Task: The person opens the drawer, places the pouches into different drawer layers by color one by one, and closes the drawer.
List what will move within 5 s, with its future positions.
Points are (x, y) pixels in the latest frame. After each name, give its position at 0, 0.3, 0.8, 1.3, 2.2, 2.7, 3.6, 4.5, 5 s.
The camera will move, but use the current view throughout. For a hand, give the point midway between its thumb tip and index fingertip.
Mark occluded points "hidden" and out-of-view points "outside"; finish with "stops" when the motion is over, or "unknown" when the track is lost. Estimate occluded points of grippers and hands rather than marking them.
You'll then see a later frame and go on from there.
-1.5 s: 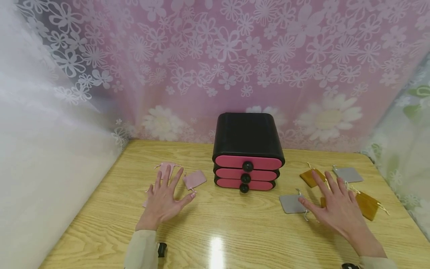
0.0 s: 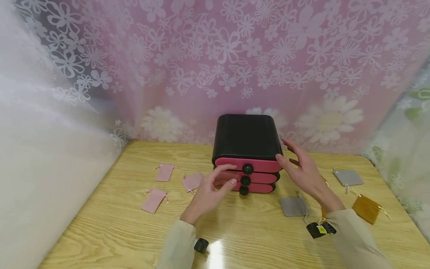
pink drawer with black knob: (248, 165) (248, 165) (248, 165) (248, 166) (249, 167) (249, 169) (249, 172) (249, 176) (249, 178)
left hand: (240, 175) (246, 171) (252, 168) (252, 168) (252, 172) (252, 173) (252, 180) (252, 188) (252, 193)
right hand: (283, 147) (281, 144) (279, 140) (276, 139) stops

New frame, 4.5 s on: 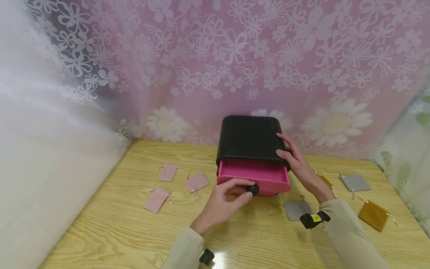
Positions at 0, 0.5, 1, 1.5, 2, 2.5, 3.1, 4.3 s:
left hand: (257, 190) (256, 195) (256, 198) (256, 202) (254, 204) (235, 205) (215, 196) (200, 176)

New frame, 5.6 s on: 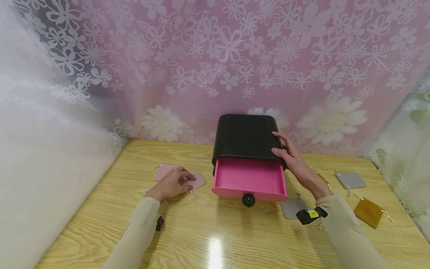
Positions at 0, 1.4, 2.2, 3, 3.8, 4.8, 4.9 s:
pink drawstring pouch: (196, 181) (194, 183) (191, 178) (192, 171) (192, 164) (203, 161) (205, 161)
left hand: (198, 184) (197, 185) (195, 179) (195, 172) (195, 166) (204, 166) (205, 166)

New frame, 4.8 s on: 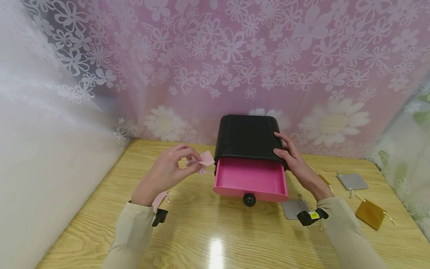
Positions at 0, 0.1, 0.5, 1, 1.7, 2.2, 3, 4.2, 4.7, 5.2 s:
pink drawstring pouch: (204, 161) (206, 160) (213, 161) (224, 164) (239, 169) (245, 172) (249, 177) stops
left hand: (205, 165) (207, 165) (214, 166) (223, 167) (238, 172) (244, 175) (246, 174) (223, 160) (215, 161) (204, 161)

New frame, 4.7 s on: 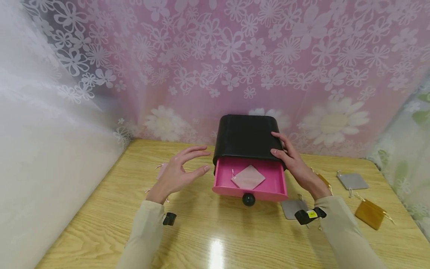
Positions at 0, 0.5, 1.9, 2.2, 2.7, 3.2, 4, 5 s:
pink drawstring pouch: (162, 170) (162, 170) (162, 170) (162, 170) (167, 171) (167, 171) (169, 167) (177, 153)
left hand: (215, 160) (204, 160) (176, 168) (176, 169) (174, 171) (173, 171) (174, 166) (180, 154)

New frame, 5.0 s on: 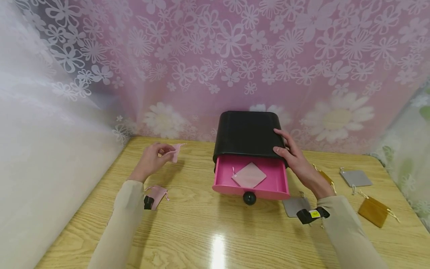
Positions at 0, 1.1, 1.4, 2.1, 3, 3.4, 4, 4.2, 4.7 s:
pink drawstring pouch: (174, 153) (186, 144) (189, 144) (202, 147) (222, 160) (232, 166) (241, 171) (242, 172) (239, 177)
left hand: (179, 152) (190, 146) (193, 146) (204, 152) (226, 164) (235, 169) (242, 174) stops

